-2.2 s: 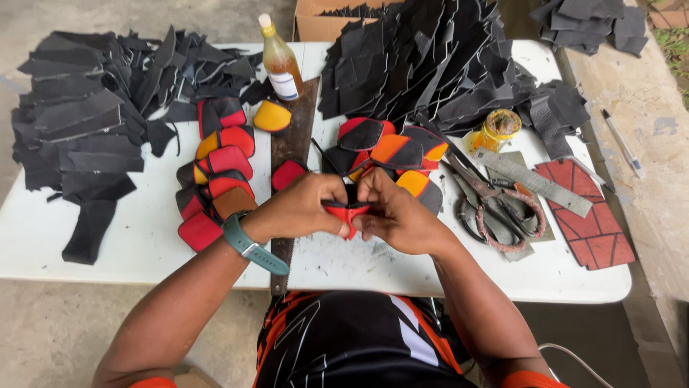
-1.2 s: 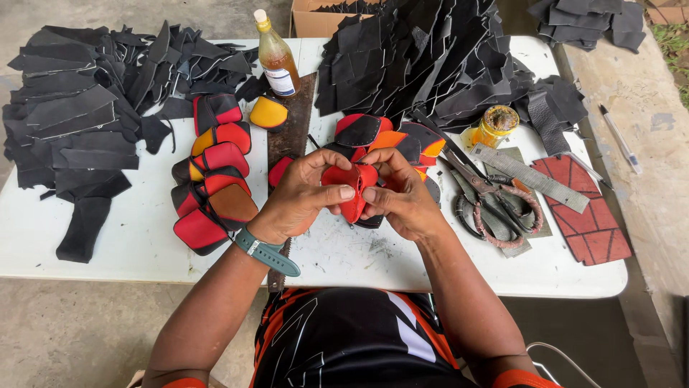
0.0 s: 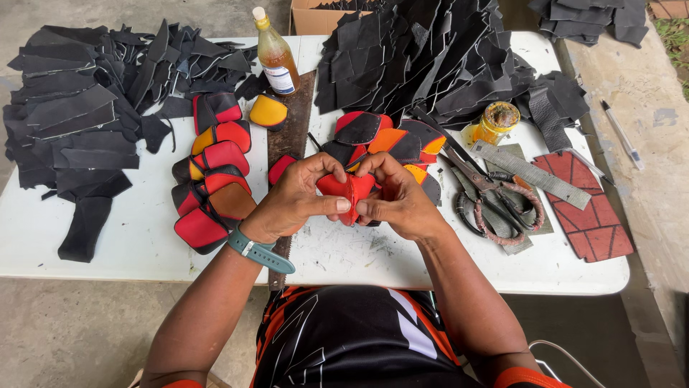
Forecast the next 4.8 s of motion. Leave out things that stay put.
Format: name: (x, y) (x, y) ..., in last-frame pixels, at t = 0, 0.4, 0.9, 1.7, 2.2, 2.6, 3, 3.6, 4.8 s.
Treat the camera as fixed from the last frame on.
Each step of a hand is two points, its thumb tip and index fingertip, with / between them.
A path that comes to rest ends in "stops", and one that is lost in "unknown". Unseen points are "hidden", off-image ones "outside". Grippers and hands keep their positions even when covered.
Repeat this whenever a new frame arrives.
red and black leather pouch: (347, 195) (345, 199) (343, 201) (344, 217) (330, 221) (316, 220) (329, 213) (330, 216) (319, 213)
thin gray-black leather strip: (315, 142) (315, 142) (315, 142) (315, 142) (324, 156) hidden hidden hidden hidden
left hand: (346, 203)/(342, 181) (348, 216)/(342, 193) (343, 220)/(342, 195) (362, 248)/(355, 238) (334, 235)/(328, 207) (327, 194)/(321, 195) (340, 184)/(339, 183) (345, 190)/(340, 192) (330, 168)/(333, 177)
right hand: (356, 208)/(361, 176) (351, 224)/(353, 191) (351, 224)/(353, 189) (356, 237)/(356, 230) (352, 190)/(358, 179) (348, 180)/(350, 177) (353, 183)/(351, 174) (351, 181)/(356, 172) (359, 137)/(358, 118)

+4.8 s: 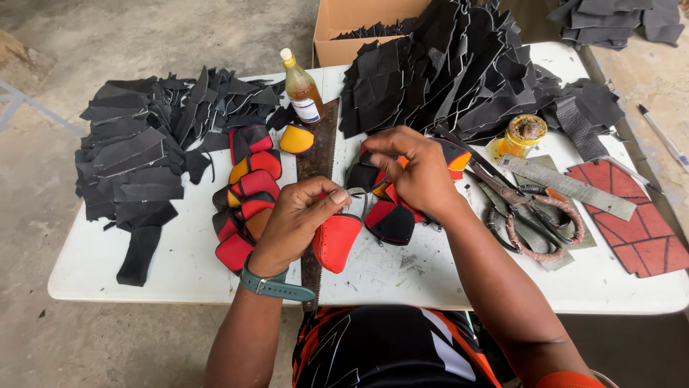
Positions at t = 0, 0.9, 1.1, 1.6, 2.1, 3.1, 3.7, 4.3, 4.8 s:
red and black leather pouch: (336, 239) (314, 193) (331, 163) (359, 185) (359, 182) (353, 189) (352, 196) (348, 199) (355, 200)
thin gray-black leather strip: (358, 196) hidden hidden (423, 206) (409, 217) (412, 206) (404, 207) (429, 197) (406, 199)
left hand: (345, 196)/(348, 204) (278, 169)/(304, 169) (318, 184)/(320, 172) (336, 186)/(345, 174) (326, 190)/(344, 179) (355, 205)/(346, 194) (360, 203)/(345, 198) (347, 215)/(329, 212) (338, 221)/(338, 201)
right hand: (372, 165)/(370, 147) (385, 223)/(376, 223) (408, 204)/(407, 196) (388, 185)/(390, 178) (377, 194)/(384, 185) (383, 188)/(383, 184) (377, 193)/(377, 189) (392, 193)/(392, 191) (372, 201)/(375, 196)

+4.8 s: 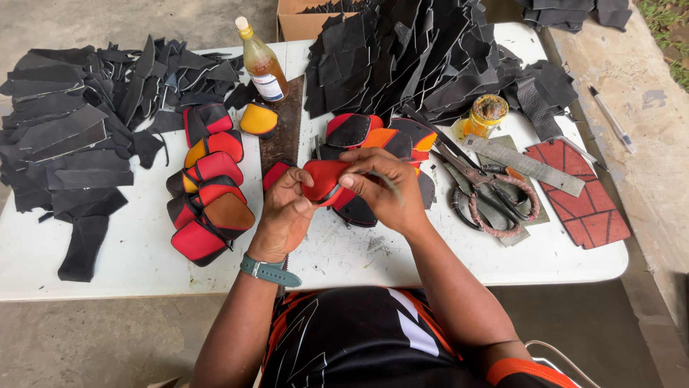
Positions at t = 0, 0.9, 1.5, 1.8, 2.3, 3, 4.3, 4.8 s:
red and black leather pouch: (324, 180) (324, 190) (318, 196) (312, 195) (306, 205) (329, 189) (333, 191) (335, 201)
thin gray-black leather strip: (377, 178) (333, 192) (321, 198) (330, 200) (327, 214) (331, 205) (345, 198) (343, 211)
left hand: (307, 203)/(306, 182) (315, 211)/(299, 191) (303, 206)/(302, 182) (317, 206)/(302, 187) (301, 231)/(286, 199) (308, 211)/(321, 160) (327, 217)/(323, 158) (327, 229)/(333, 169)
right hand: (342, 180)/(345, 175) (348, 177)/(351, 173) (336, 183)/(340, 179) (342, 196)/(343, 188) (344, 205)/(350, 197) (343, 197)/(347, 190) (358, 180)/(361, 172) (348, 201)/(349, 157)

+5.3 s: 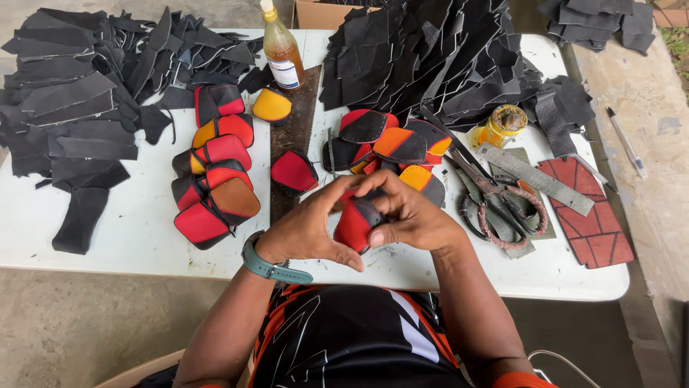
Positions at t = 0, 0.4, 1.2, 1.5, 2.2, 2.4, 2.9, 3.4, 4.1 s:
red and black leather pouch: (358, 223) (369, 227) (384, 227) (382, 232) (360, 202) (359, 198) (364, 195) (366, 205) (363, 209)
large metal scissors: (490, 190) (490, 190) (490, 190) (490, 190) (494, 188) (492, 188) (454, 201) (440, 207) (493, 190)
left hand: (357, 268)/(364, 183) (379, 266)/(378, 202) (398, 249)/(394, 205) (393, 251)/(393, 218) (365, 232)/(366, 194) (361, 227)/(364, 189) (360, 223)/(368, 182) (359, 235)/(374, 201) (361, 216)/(356, 168)
right hand: (367, 237)/(359, 191) (391, 233)/(389, 207) (398, 219)/(402, 214) (396, 227)/(398, 222) (503, 218)/(512, 194) (499, 214)/(516, 189) (458, 218)/(476, 194) (453, 226)/(464, 198) (487, 208)/(512, 192)

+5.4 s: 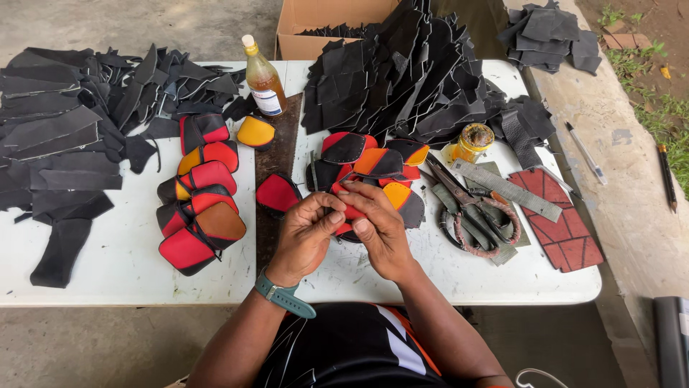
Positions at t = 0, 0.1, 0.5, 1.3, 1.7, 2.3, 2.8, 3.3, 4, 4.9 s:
red and black leather pouch: (347, 208) (345, 209) (355, 206) (337, 214) (342, 218) (340, 213) (350, 219) (344, 193) (343, 225) (346, 223)
left hand: (340, 213)/(340, 202) (339, 213)/(336, 198) (336, 227)/(338, 213) (343, 234)/(332, 199) (348, 227)/(333, 192) (348, 216)/(334, 186) (345, 228)/(334, 200) (348, 235)/(311, 170) (348, 254)/(341, 197) (343, 245)/(347, 201)
right hand: (355, 219)/(342, 194) (357, 216)/(344, 193) (378, 218)/(352, 202) (358, 231)/(337, 210) (376, 211)/(338, 201) (362, 201)/(340, 191) (370, 204)/(354, 199) (367, 207)/(361, 175) (387, 206)/(354, 200) (379, 205)/(350, 191)

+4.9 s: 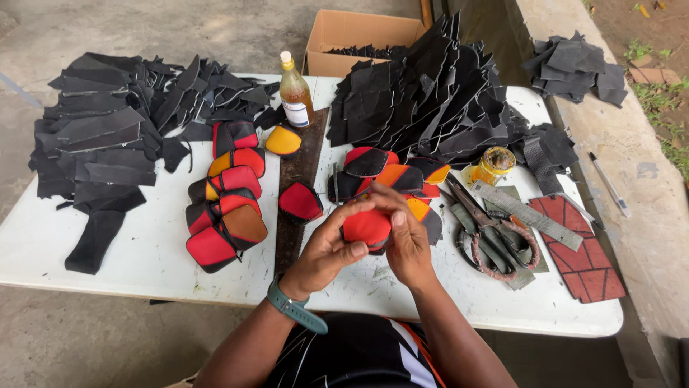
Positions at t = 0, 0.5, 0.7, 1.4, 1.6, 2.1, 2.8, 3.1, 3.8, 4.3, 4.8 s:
red and black leather pouch: (367, 228) (367, 224) (365, 225) (361, 213) (361, 214) (369, 206) (354, 230) (358, 227) (310, 173) (273, 158) (346, 196)
left hand: (364, 248)/(370, 208) (370, 238)/(377, 214) (371, 230)/(370, 207) (368, 218)/(371, 195) (371, 218)/(371, 199) (368, 226)/(357, 198) (375, 237)/(361, 214) (371, 232)/(368, 210) (318, 182)/(315, 167) (282, 169)/(277, 154) (344, 197)/(344, 185)
right hand: (400, 213)/(373, 198) (397, 214)/(364, 202) (397, 212)/(365, 200) (377, 208)/(367, 199) (391, 206)/(362, 194) (387, 214)/(376, 188) (365, 228)/(366, 230) (365, 225)/(366, 217) (361, 246)/(371, 205) (365, 242)/(361, 235) (336, 208)/(350, 162)

